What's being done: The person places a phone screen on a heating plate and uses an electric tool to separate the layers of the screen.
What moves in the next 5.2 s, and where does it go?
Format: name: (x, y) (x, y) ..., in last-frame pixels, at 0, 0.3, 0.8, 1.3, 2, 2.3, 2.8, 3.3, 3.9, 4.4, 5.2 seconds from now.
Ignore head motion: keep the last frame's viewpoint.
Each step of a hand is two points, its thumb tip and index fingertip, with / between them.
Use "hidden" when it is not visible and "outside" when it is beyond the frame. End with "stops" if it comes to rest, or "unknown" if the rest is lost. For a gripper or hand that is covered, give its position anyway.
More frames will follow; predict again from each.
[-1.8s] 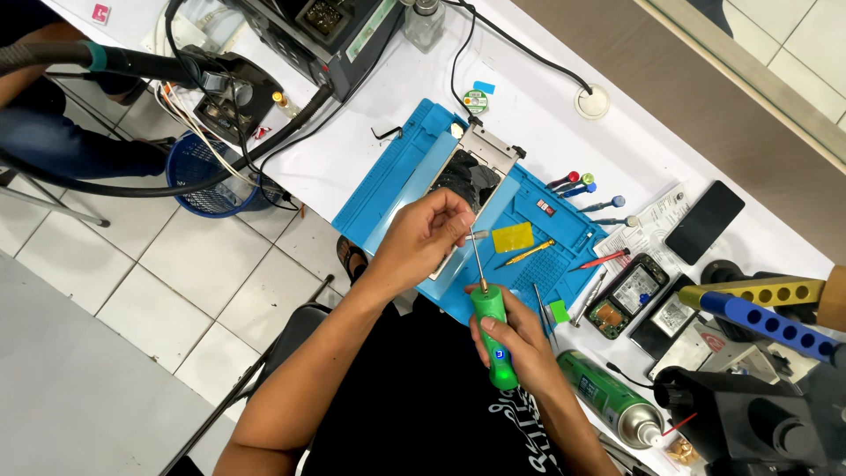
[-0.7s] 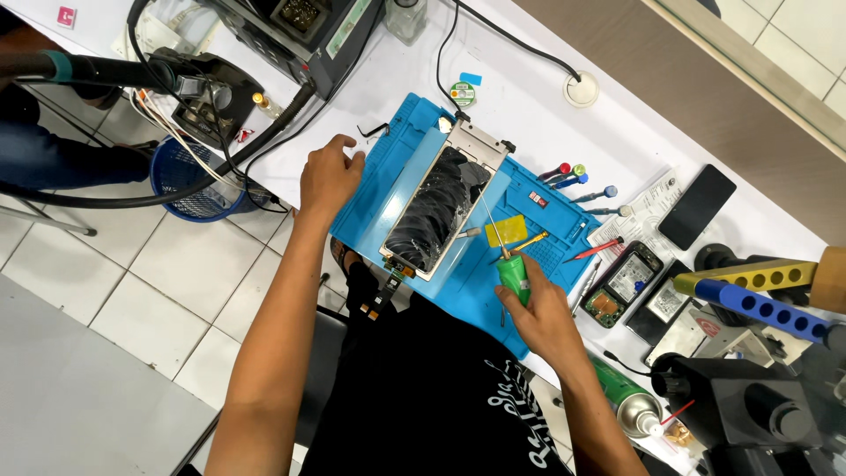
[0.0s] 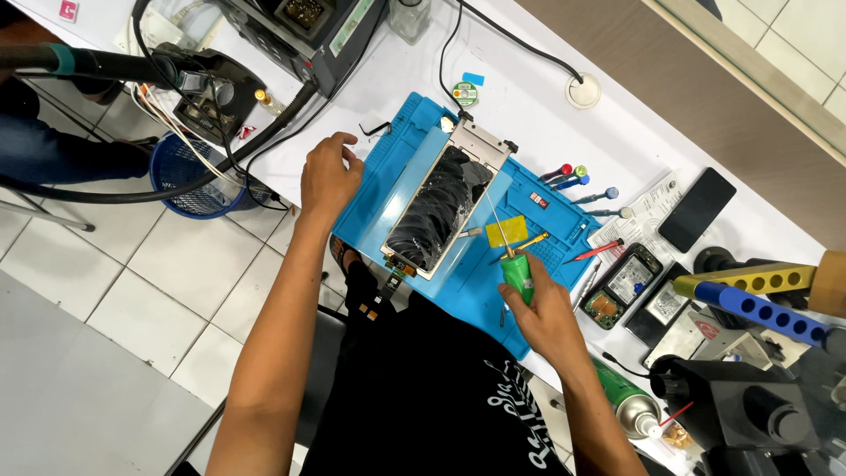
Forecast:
green electric rotary tool with metal rod: (520, 283) (519, 283) (528, 291) (499, 303) (496, 302) (496, 303) (494, 308) (498, 320) (500, 312) (496, 307) (492, 305)
left hand: (350, 159)/(350, 141) (356, 157)/(358, 140) (384, 181)/(396, 155) (474, 340)/(488, 270) (472, 338)/(482, 267) (471, 340)/(481, 271) (467, 345)/(480, 274) (475, 233)/(475, 235) (436, 237)/(438, 198) (483, 335)/(477, 275) (483, 341)/(473, 275)
right hand: (503, 288)/(516, 259) (501, 289)/(515, 260) (509, 278)/(513, 266) (483, 276)/(476, 281) (483, 279)/(478, 284) (482, 281)/(478, 286) (478, 283)/(475, 289) (489, 311)/(468, 289) (490, 285)/(475, 281) (484, 281)/(477, 285) (480, 278)/(474, 284)

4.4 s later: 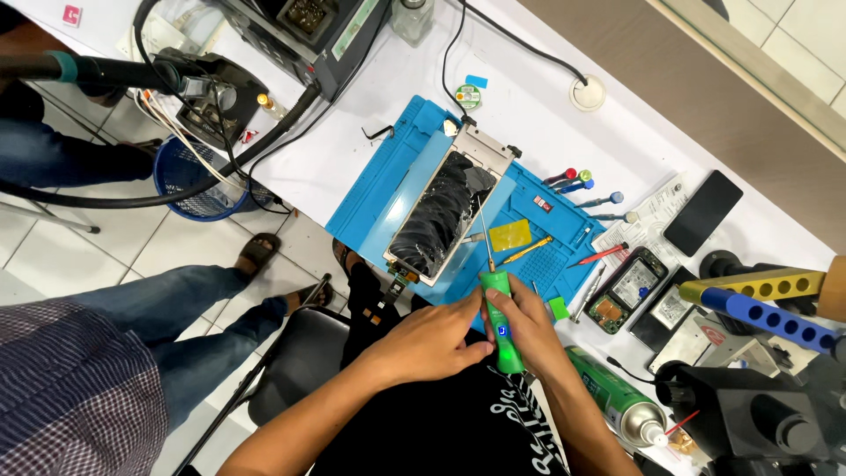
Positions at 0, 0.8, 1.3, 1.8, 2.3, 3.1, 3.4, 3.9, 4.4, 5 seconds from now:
green electric rotary tool with metal rod: (501, 315) (498, 313) (497, 317) (497, 320) (499, 323) (490, 331) (509, 319) (503, 323) stops
left hand: (489, 346)/(483, 283) (488, 351)/(479, 284) (488, 359)/(476, 292) (487, 360)/(475, 291) (489, 363)/(475, 297) (450, 220)/(448, 226) (387, 164)/(385, 180) (374, 159)/(369, 185) (477, 381)/(491, 300) (478, 386)/(488, 306)
right hand: (489, 288)/(482, 292) (485, 286)/(479, 291) (482, 293)/(477, 298) (482, 295)/(475, 302) (486, 299)/(478, 305) (468, 327)/(459, 295) (494, 304)/(484, 281) (491, 302)/(485, 303) (487, 300)/(485, 313) (485, 304)/(481, 313)

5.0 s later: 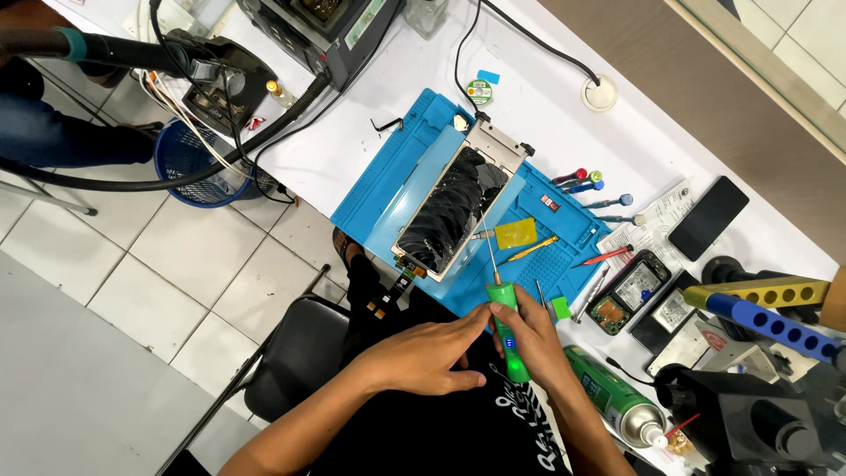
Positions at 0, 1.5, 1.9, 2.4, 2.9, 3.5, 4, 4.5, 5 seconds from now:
left hand: (484, 384)/(495, 305) (486, 265)/(483, 259) (470, 240)/(464, 248) (452, 220)/(452, 234) (377, 164)/(381, 179) (346, 130)/(355, 127) (469, 337)/(474, 301) (481, 390)/(491, 311) (480, 394)/(492, 311)
right hand: (492, 302)/(487, 311) (493, 328)/(473, 300) (477, 339)/(466, 306) (470, 340)/(462, 300) (480, 335)/(474, 303) (497, 318)/(492, 291) (488, 307)/(484, 315) (486, 310)/(480, 318) (485, 313)/(478, 320)

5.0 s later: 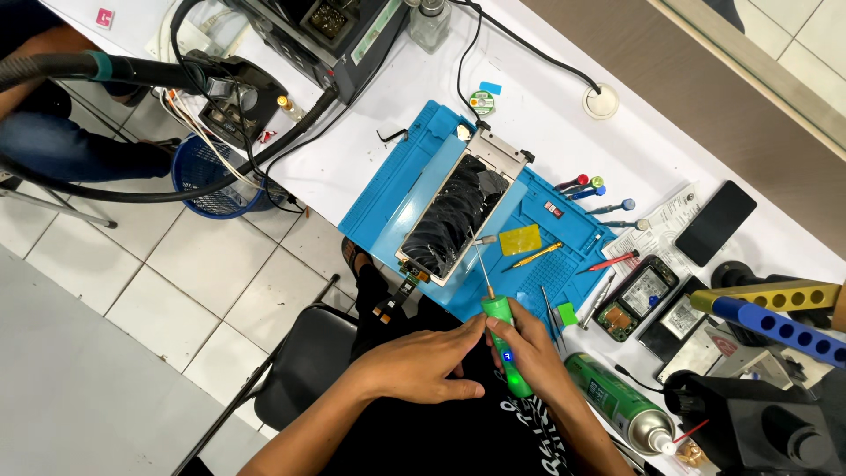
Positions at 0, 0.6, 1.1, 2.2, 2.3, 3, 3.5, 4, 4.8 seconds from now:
green electric rotary tool with metal rod: (505, 338) (505, 340) (505, 340) (506, 342) (506, 343) (506, 345) (509, 347) (503, 359) (509, 337)
left hand: (481, 395)/(494, 313) (482, 395)/(494, 313) (480, 397)/(492, 317) (480, 398)/(493, 319) (480, 398)/(491, 319) (479, 399)/(489, 325) (479, 333)/(489, 321) (435, 229)/(434, 237) (453, 261)/(458, 239)
right hand: (487, 316)/(481, 323) (489, 314)/(482, 323) (489, 316)/(484, 327) (489, 318)/(482, 327) (489, 319)/(483, 330) (488, 322)/(480, 329) (496, 331)/(481, 317) (483, 359)/(468, 328) (494, 313)/(482, 298)

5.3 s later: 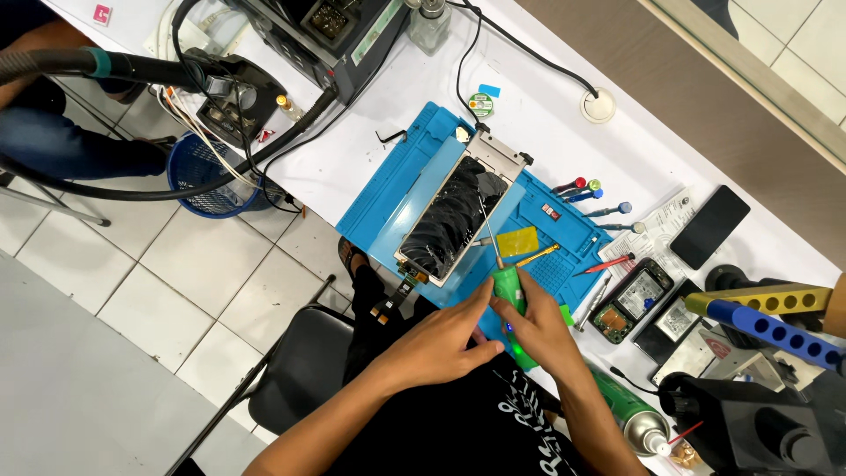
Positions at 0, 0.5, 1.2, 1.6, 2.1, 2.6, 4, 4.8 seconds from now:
left hand: (503, 346)/(494, 275) (501, 341)/(492, 267) (507, 342)/(498, 268) (512, 341)/(503, 266) (494, 267)/(495, 242) (408, 183)/(408, 221) (489, 276)/(491, 246) (402, 178)/(410, 191)
right hand: (492, 296)/(491, 285) (494, 286)/(496, 266) (501, 286)/(499, 270) (504, 285)/(504, 269) (503, 310)/(501, 283) (501, 319)/(496, 287) (497, 296)/(494, 263) (495, 324)/(489, 282)

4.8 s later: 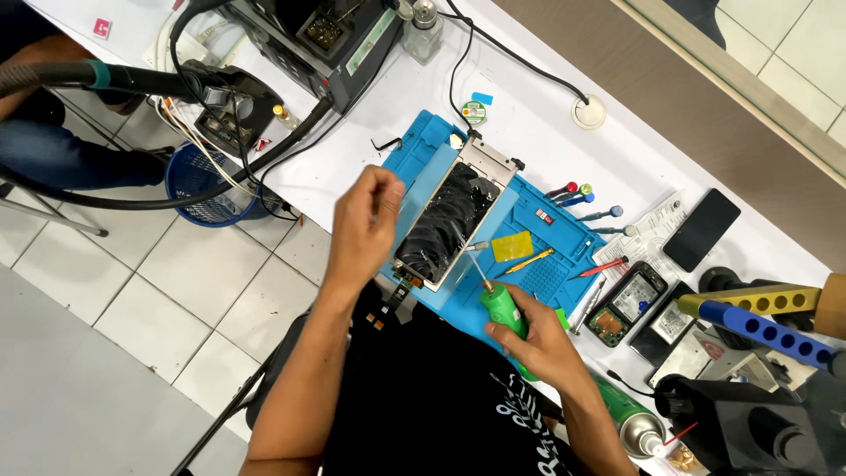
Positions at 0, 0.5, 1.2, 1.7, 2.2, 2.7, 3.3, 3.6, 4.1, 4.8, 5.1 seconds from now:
green electric rotary tool with metal rod: (508, 323) (515, 301) (517, 299) (516, 298) (519, 298) (509, 319) (525, 300) (524, 294) (522, 291) (524, 305) (516, 316)
left hand: (395, 181)/(404, 194) (368, 179)/(363, 171) (476, 300)/(482, 290) (489, 326)/(495, 274) (498, 329)/(502, 273) (476, 235)/(474, 238) (366, 167)/(365, 174) (427, 210)/(426, 198) (501, 322)/(503, 273) (495, 252)/(491, 226) (469, 212)/(470, 221)
right hand: (489, 325)/(483, 284) (495, 290)/(499, 270) (496, 285)/(503, 264) (499, 283)/(503, 271) (502, 286)/(504, 270) (487, 320)/(484, 281) (505, 295)/(515, 271) (503, 290)/(515, 263) (500, 286)/(514, 259) (501, 304)/(500, 271) (496, 321)/(489, 280)

